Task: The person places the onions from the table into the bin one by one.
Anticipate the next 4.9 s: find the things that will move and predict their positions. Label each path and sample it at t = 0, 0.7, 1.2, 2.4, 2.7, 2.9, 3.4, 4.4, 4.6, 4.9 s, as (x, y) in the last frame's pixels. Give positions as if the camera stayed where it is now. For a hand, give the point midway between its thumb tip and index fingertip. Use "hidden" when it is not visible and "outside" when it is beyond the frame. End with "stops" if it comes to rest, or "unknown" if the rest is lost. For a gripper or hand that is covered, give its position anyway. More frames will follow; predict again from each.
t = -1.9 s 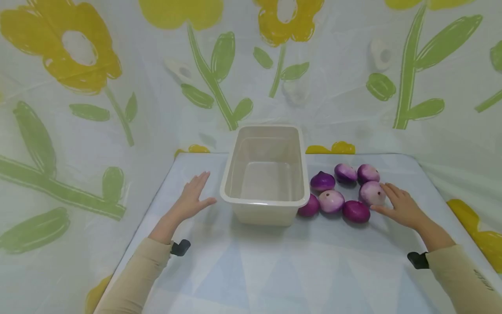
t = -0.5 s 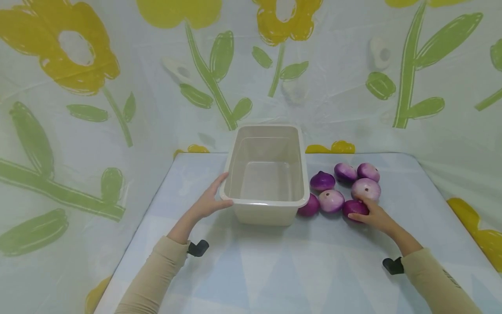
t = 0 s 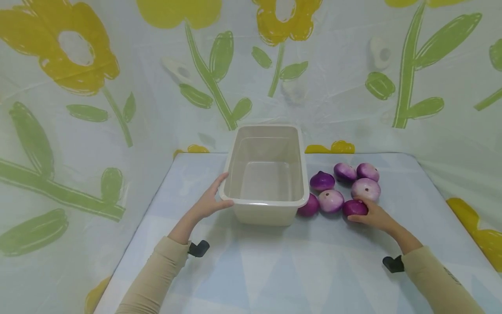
magenta onion: (355, 209) (364, 189) (370, 165) (333, 126) (318, 123) (309, 124) (285, 127) (255, 145) (276, 199) (276, 199)
right hand: (352, 207) (362, 187) (368, 164) (329, 124) (314, 122) (306, 122) (281, 126) (251, 143) (253, 139) (266, 135)

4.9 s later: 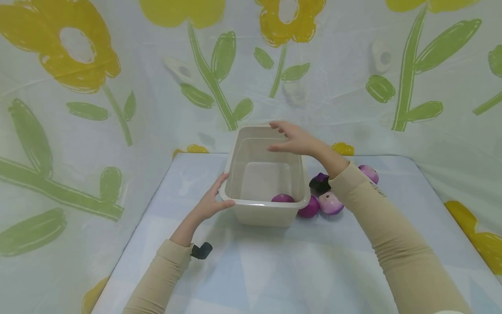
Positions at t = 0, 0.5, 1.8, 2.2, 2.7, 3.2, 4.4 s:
pale-topped purple onion: (331, 204) (331, 204) (332, 204) (331, 204) (333, 201) (340, 187) (337, 137)
right hand: (268, 136) (306, 143) (331, 200) (328, 204) (331, 200) (338, 185) (334, 134)

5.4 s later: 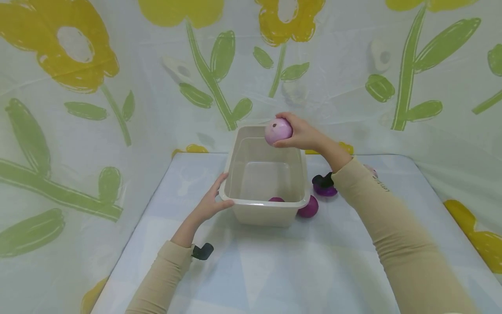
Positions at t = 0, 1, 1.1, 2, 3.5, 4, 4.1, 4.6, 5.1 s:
pale-topped purple onion: (278, 132) (282, 181) stops
large pale-topped purple onion: (369, 189) (369, 189) (369, 189) (369, 189) (362, 192) (362, 193) (363, 193) (367, 186) (373, 166)
left hand: (229, 187) (230, 186) (230, 186) (229, 187) (231, 177) (231, 168) stops
right hand: (275, 130) (261, 135) (268, 133) (356, 151) (362, 188) (362, 188) (362, 188) (367, 182) (373, 162)

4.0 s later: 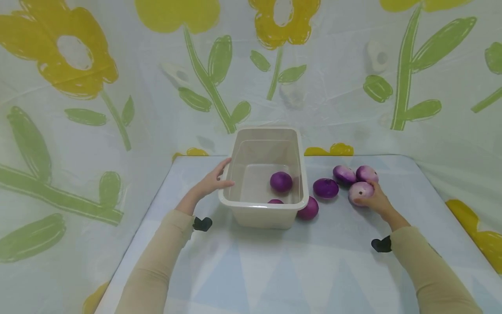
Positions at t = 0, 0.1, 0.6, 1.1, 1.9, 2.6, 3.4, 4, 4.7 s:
large pale-topped purple onion: (361, 194) (362, 194) (365, 186) (371, 167) (351, 133) (298, 129) (262, 139) (255, 195) (255, 195)
right hand: (362, 189) (362, 189) (367, 183) (372, 162) (349, 128) (297, 125) (260, 136) (281, 129) (317, 149)

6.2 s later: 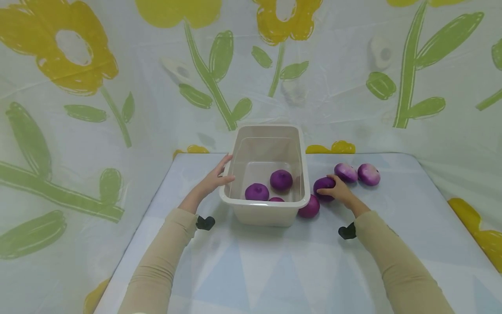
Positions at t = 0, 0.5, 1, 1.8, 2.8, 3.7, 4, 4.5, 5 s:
dark purple onion: (325, 188) (332, 177) (341, 161) (339, 136) (291, 127) (258, 142) (258, 145) (256, 172) (256, 172)
right hand: (323, 183) (330, 171) (340, 154) (337, 128) (288, 120) (254, 137) (254, 140) (272, 132) (318, 145)

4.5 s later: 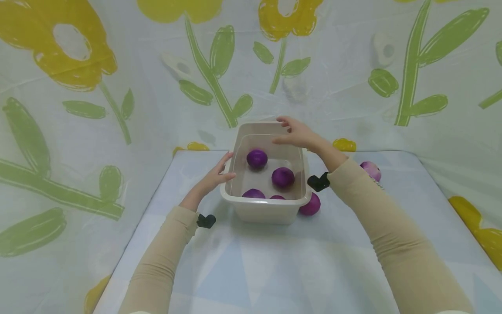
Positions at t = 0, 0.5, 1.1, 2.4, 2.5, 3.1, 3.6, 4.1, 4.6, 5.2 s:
magenta onion: (311, 204) (311, 204) (311, 204) (312, 204) (313, 203) (322, 184) (327, 166) (327, 147) (315, 129) (286, 124)
right hand: (274, 130) (319, 142) (316, 188) (309, 204) (310, 203) (320, 185) (326, 166) (327, 147) (314, 129) (285, 124)

